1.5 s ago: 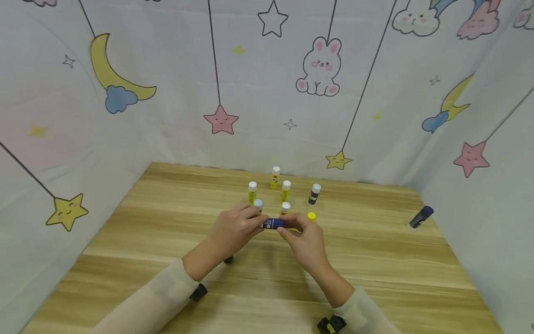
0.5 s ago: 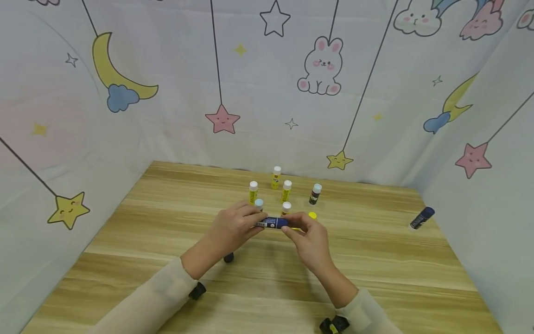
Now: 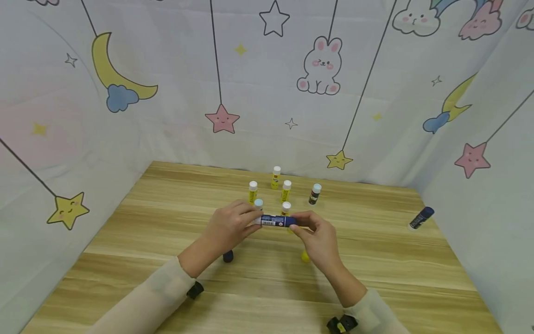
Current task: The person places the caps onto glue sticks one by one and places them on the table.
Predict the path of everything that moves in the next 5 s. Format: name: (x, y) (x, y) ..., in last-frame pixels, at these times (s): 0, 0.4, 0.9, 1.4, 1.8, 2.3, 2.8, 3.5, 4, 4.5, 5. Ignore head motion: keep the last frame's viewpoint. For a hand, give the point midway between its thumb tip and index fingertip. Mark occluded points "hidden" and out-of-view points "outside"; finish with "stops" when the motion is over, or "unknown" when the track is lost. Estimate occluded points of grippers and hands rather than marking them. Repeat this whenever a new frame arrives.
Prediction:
dark blue glue stick: (276, 221) (287, 219) (312, 219) (337, 219) (354, 221) (378, 220) (397, 218) (406, 216) stops
left hand: (258, 219) (256, 215) (249, 212) (247, 207) (247, 208) (252, 210) (254, 213) stops
right hand: (286, 220) (298, 218) (321, 217) (344, 216) (359, 216) (378, 212) (396, 209) (406, 206) (404, 208) (404, 206) (390, 207)

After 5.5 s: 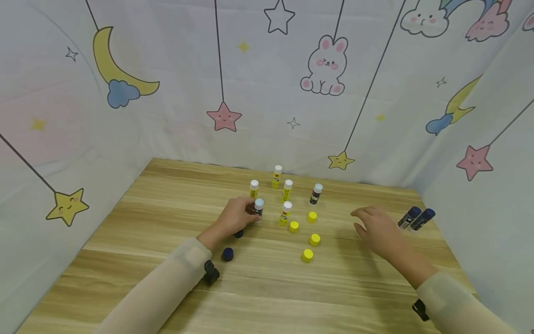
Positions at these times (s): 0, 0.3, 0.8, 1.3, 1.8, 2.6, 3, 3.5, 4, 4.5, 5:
dark blue glue stick cap: (228, 254) (228, 254) (228, 254) (228, 254) (228, 254) (228, 254) (229, 258) (241, 256) (256, 243) (272, 227) (281, 217)
left hand: (257, 213) (257, 212) (257, 210) (255, 206) (252, 205) (252, 207) (252, 207) (251, 208) (247, 209) (250, 211) (252, 213)
right hand: (346, 219) (321, 225) (290, 232) (268, 239) (245, 247) (224, 258) (224, 258) (234, 255) (249, 242) (268, 226) (277, 216)

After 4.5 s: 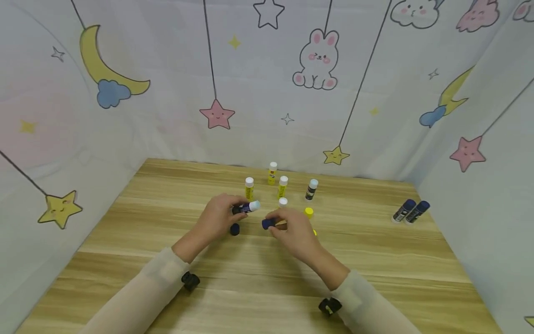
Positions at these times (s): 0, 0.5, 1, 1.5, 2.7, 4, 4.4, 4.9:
dark blue glue stick: (246, 208) (249, 211) (253, 212) (256, 213) (260, 216) (267, 218) (285, 219) (332, 211)
dark blue glue stick cap: (268, 224) (276, 214) (278, 213) (275, 214) (273, 217) (280, 219) (300, 220) (344, 208)
left hand: (245, 209) (248, 211) (251, 212) (252, 212) (255, 215) (260, 219) (253, 211) (242, 209)
right hand: (263, 223) (272, 213) (274, 212) (272, 212) (269, 214) (275, 217) (296, 217) (338, 207)

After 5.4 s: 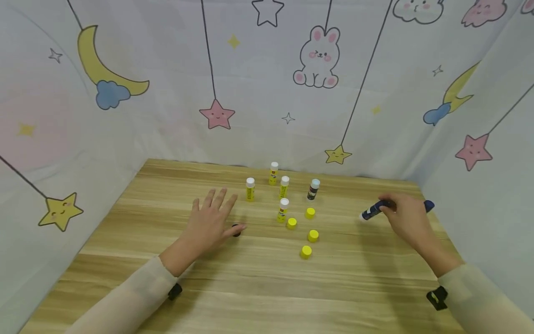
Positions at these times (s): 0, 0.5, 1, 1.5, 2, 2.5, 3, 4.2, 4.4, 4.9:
dark blue glue stick: (375, 211) (386, 213) (391, 213) stops
dark blue glue stick cap: (385, 203) (395, 204) stops
left hand: (237, 210) (231, 210) (230, 210) (230, 209) (234, 209) (235, 210) (239, 214) (241, 226) stops
right hand: (372, 202) (382, 202) (388, 201) (388, 201) (374, 204) (345, 205) (332, 199) (308, 191) stops

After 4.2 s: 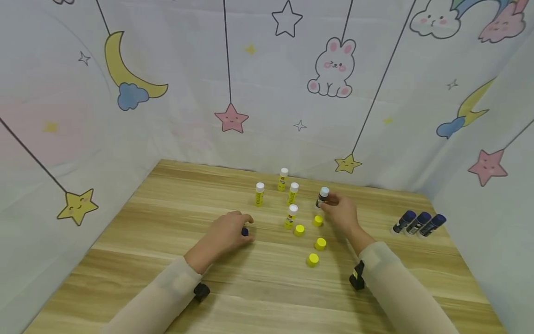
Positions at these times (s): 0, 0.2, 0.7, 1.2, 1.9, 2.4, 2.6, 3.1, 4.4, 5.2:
dark blue glue stick: (322, 198) (322, 197) (322, 197) (322, 199) (326, 202) (329, 203) (328, 204) (324, 208) (308, 224) (301, 226)
dark blue glue stick cap: (244, 232) (245, 232) (245, 233) (246, 232) (247, 230) (247, 227) (246, 227) (247, 223) (259, 223) (266, 220)
left hand: (249, 230) (249, 230) (248, 232) (247, 231) (247, 230) (248, 228) (248, 227) (249, 224) (257, 223) (264, 220)
right hand: (317, 198) (316, 197) (316, 197) (317, 198) (320, 201) (322, 202) (320, 203) (316, 208) (301, 223) (295, 228)

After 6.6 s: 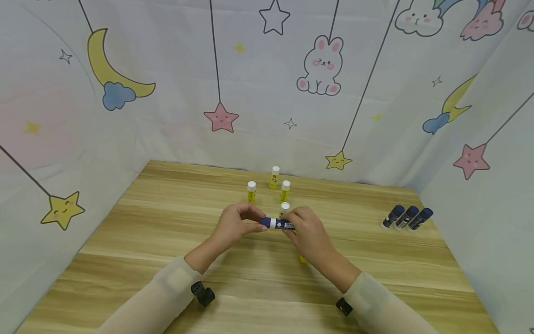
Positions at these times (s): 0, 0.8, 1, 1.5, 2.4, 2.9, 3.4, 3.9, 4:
right hand: (278, 224) (275, 224) (274, 224) (274, 224) (272, 225) (275, 225) (269, 222) stops

